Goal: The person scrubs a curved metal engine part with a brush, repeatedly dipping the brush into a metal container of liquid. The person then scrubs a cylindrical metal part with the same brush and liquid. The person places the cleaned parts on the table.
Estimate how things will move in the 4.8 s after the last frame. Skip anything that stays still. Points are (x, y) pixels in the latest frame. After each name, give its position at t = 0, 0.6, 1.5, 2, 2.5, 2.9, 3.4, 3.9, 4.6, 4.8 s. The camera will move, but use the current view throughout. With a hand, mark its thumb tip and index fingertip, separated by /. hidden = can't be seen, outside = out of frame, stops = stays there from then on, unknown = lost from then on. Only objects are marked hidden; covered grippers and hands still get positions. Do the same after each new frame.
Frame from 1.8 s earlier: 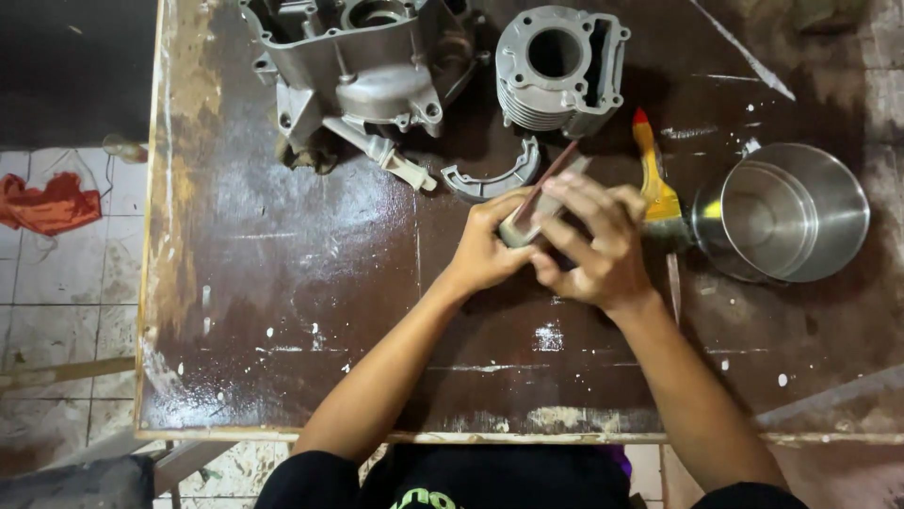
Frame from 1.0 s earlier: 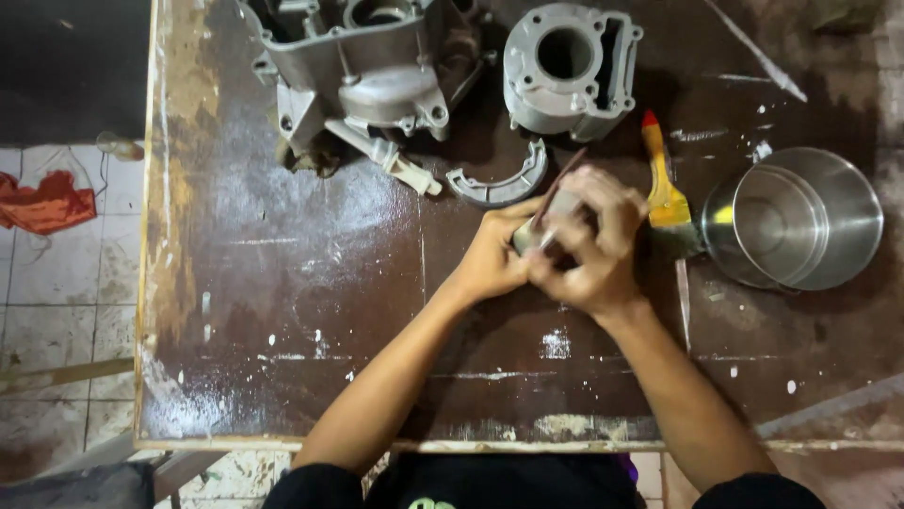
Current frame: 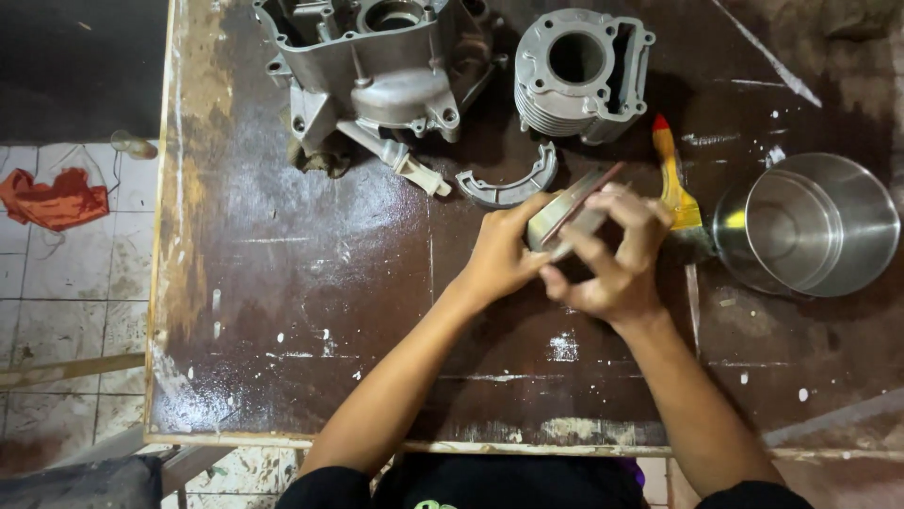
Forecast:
round metal flywheel rotor: (565, 219) (564, 222) (581, 208) (567, 203) (564, 216) (565, 201) (566, 199) (561, 209) (566, 209) (568, 204)
folded reddish-brown sandpaper: (582, 202) (602, 188) (615, 184) (592, 168) (568, 175) (594, 178) (610, 178) (565, 181) (591, 190) (598, 167)
left hand: (571, 251)/(563, 198) (563, 250)/(556, 200) (570, 256)/(563, 212) (554, 246)/(546, 201) (549, 251)/(551, 199) (549, 242)/(544, 190) stops
right hand: (544, 266)/(572, 221) (578, 239)/(607, 191) (596, 242)/(617, 196) (566, 229)/(588, 174) (543, 244)/(562, 196) (564, 230)/(579, 190) (590, 210)/(610, 181) (551, 237)/(545, 199) (585, 215)/(587, 175) (592, 211)/(590, 173)

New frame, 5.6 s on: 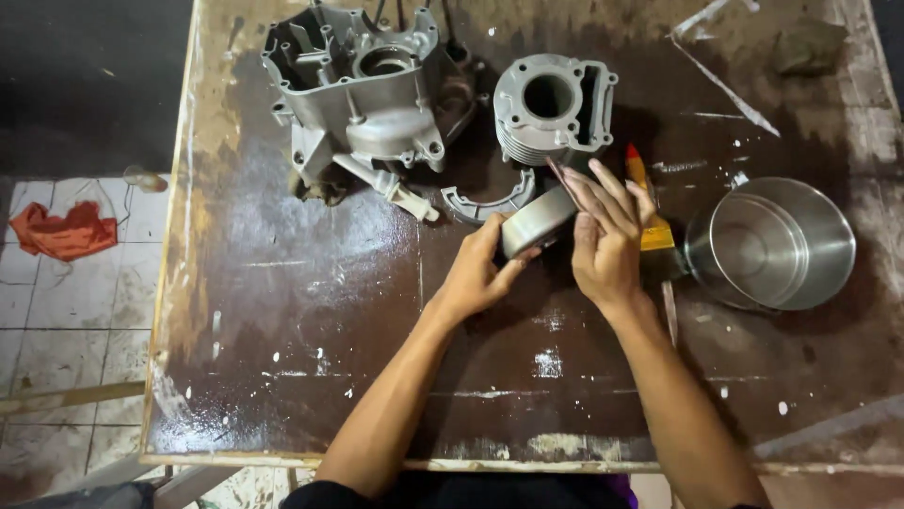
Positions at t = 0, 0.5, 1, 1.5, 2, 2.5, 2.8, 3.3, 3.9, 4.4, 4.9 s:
round metal flywheel rotor: (540, 222) (530, 223) (533, 231) (526, 229) (531, 213) (520, 224) (523, 225) (524, 225) (532, 215) (526, 224) (529, 224)
folded reddish-brown sandpaper: (566, 185) (532, 195) (558, 195) (529, 212) (510, 219) (537, 203) (543, 202) (533, 197) (510, 224) (555, 200) (604, 220)
right hand: (576, 218)/(560, 183) (531, 249)/(521, 210) (565, 234)/(554, 199) (532, 246)/(531, 211) (528, 249)/(522, 220) (558, 231)/(546, 201) (562, 229)/(553, 198) (528, 255)/(540, 201) (508, 260)/(517, 222) (552, 239)/(545, 209) (606, 222)/(615, 215)

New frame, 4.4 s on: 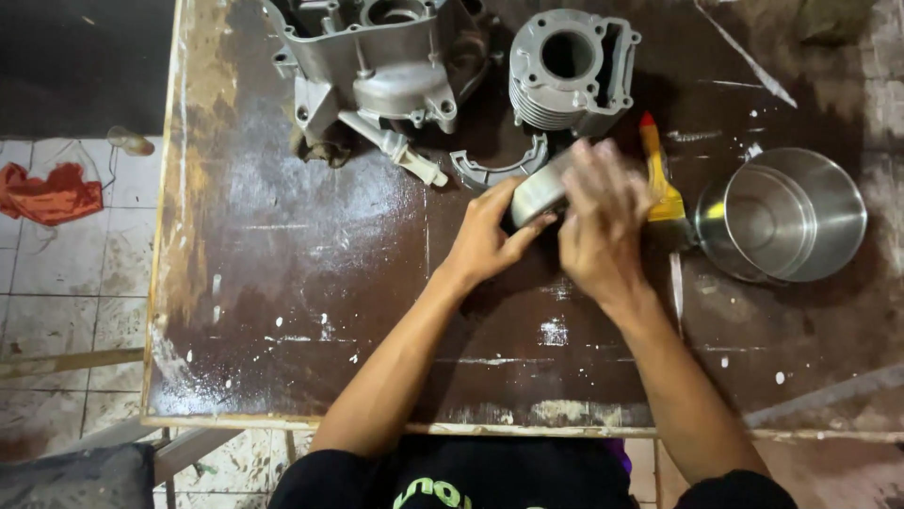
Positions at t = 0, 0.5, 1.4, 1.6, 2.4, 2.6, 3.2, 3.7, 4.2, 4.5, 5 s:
round metal flywheel rotor: (544, 192) (547, 193) (557, 201) (550, 212) (550, 206) (558, 205) (549, 196) (546, 193) (557, 178) (543, 190) (550, 161)
folded reddish-brown sandpaper: (576, 167) (625, 190) (602, 183) (584, 198) (594, 178) (590, 157) (576, 153) (575, 151) (593, 154) (570, 151) (651, 140)
left hand: (544, 225)/(533, 182) (546, 223)/(535, 181) (560, 239)/(530, 199) (564, 240)/(544, 215) (567, 230)/(532, 202) (568, 233)/(550, 186) (558, 228)/(544, 180) (553, 222)/(533, 175) (550, 216)/(539, 171) (548, 217)/(532, 179) (540, 203)/(523, 175)
right hand: (570, 209)/(567, 176) (627, 192)/(638, 185) (589, 205)/(609, 219) (585, 212)/(603, 229) (598, 200)/(609, 192) (606, 192)/(603, 163) (592, 196)/(579, 167) (580, 203)/(574, 167) (588, 189)/(595, 151) (570, 201)/(567, 180) (666, 188)/(661, 161)

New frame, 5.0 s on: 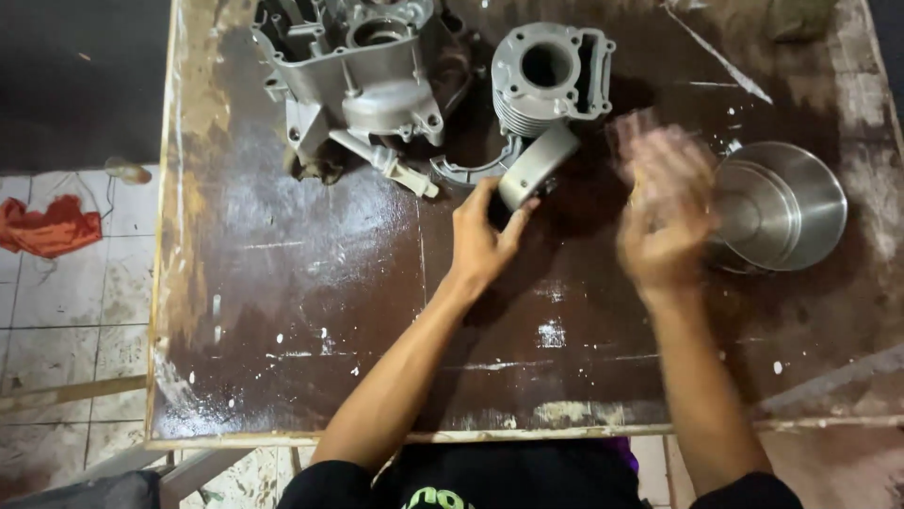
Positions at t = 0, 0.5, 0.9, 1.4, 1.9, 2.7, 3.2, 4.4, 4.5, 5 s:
round metal flywheel rotor: (537, 165) (565, 192) (553, 180) (529, 175) (532, 175) (535, 174) (542, 193) (541, 183) stops
folded reddish-brown sandpaper: (630, 139) (705, 169) (737, 182) (623, 130) (509, 170) (506, 192) (578, 154) (567, 147) (554, 155) (569, 154)
left hand: (530, 207)/(511, 181) (548, 230)/(539, 206) (538, 218)/(526, 185) (527, 206)/(507, 180) (522, 212)/(509, 177) (520, 214)/(508, 178) (550, 222)/(526, 180) (537, 223)/(526, 174) (535, 225)/(523, 173) (535, 223)/(518, 177)
right hand: (649, 184)/(642, 159) (736, 230)/(737, 207) (729, 241)/(720, 219) (661, 166)/(635, 125) (534, 214)/(512, 185) (529, 228)/(514, 195) (581, 172)/(574, 142) (566, 203)/(546, 178) (575, 195)/(554, 167) (575, 187)/(559, 153)

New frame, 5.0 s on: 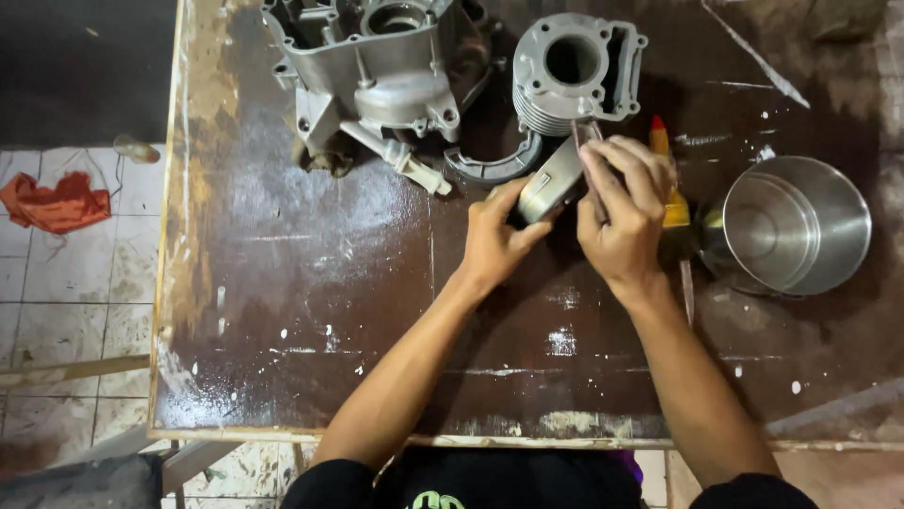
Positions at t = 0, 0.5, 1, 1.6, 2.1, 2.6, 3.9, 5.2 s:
folded reddish-brown sandpaper: (589, 158) (576, 169) (571, 160) (579, 161) (581, 167) (583, 170) (574, 169) (570, 172)
right hand: (593, 194)/(579, 157) (548, 221)/(573, 159) (538, 222)/(565, 166) (548, 209)/(570, 166) (546, 217)/(578, 164) (548, 216)/(561, 184) (551, 217)/(559, 182) (535, 228)/(557, 183)

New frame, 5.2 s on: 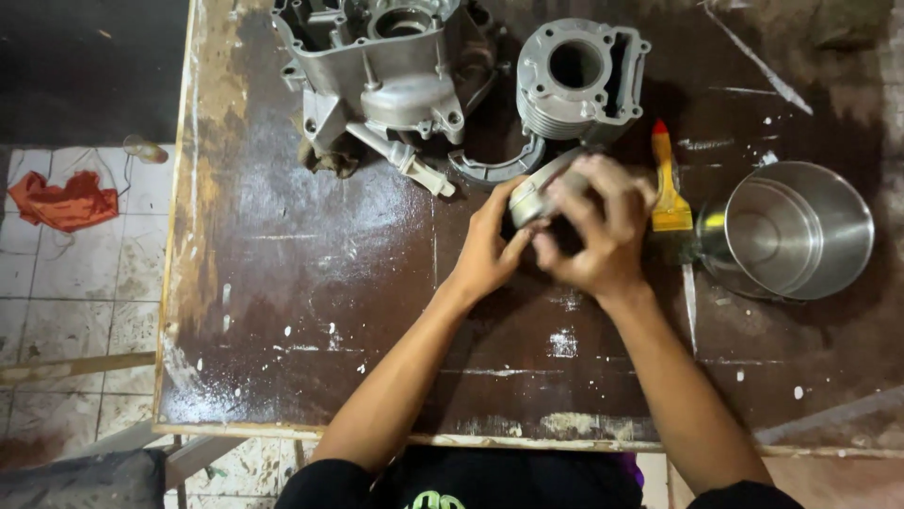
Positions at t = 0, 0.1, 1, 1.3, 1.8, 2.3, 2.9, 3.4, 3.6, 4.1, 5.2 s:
folded reddish-brown sandpaper: (566, 177) (582, 154) hidden hidden (747, 220) (782, 166) (572, 182) (602, 168) (595, 172) (719, 191) (756, 205)
left hand: (533, 227)/(525, 175) (533, 226)/(526, 174) (518, 195)/(516, 176) (517, 191)/(514, 176) stops
right hand: (531, 232)/(554, 187) (538, 224)/(563, 178) (737, 184)/(749, 175) (768, 232)/(790, 219) (745, 251)/(741, 224) (755, 194)/(788, 171) (566, 190)/(568, 176) (606, 178)/(613, 170) (604, 181)/(607, 167) (801, 197)/(814, 186) (750, 233)/(758, 206)

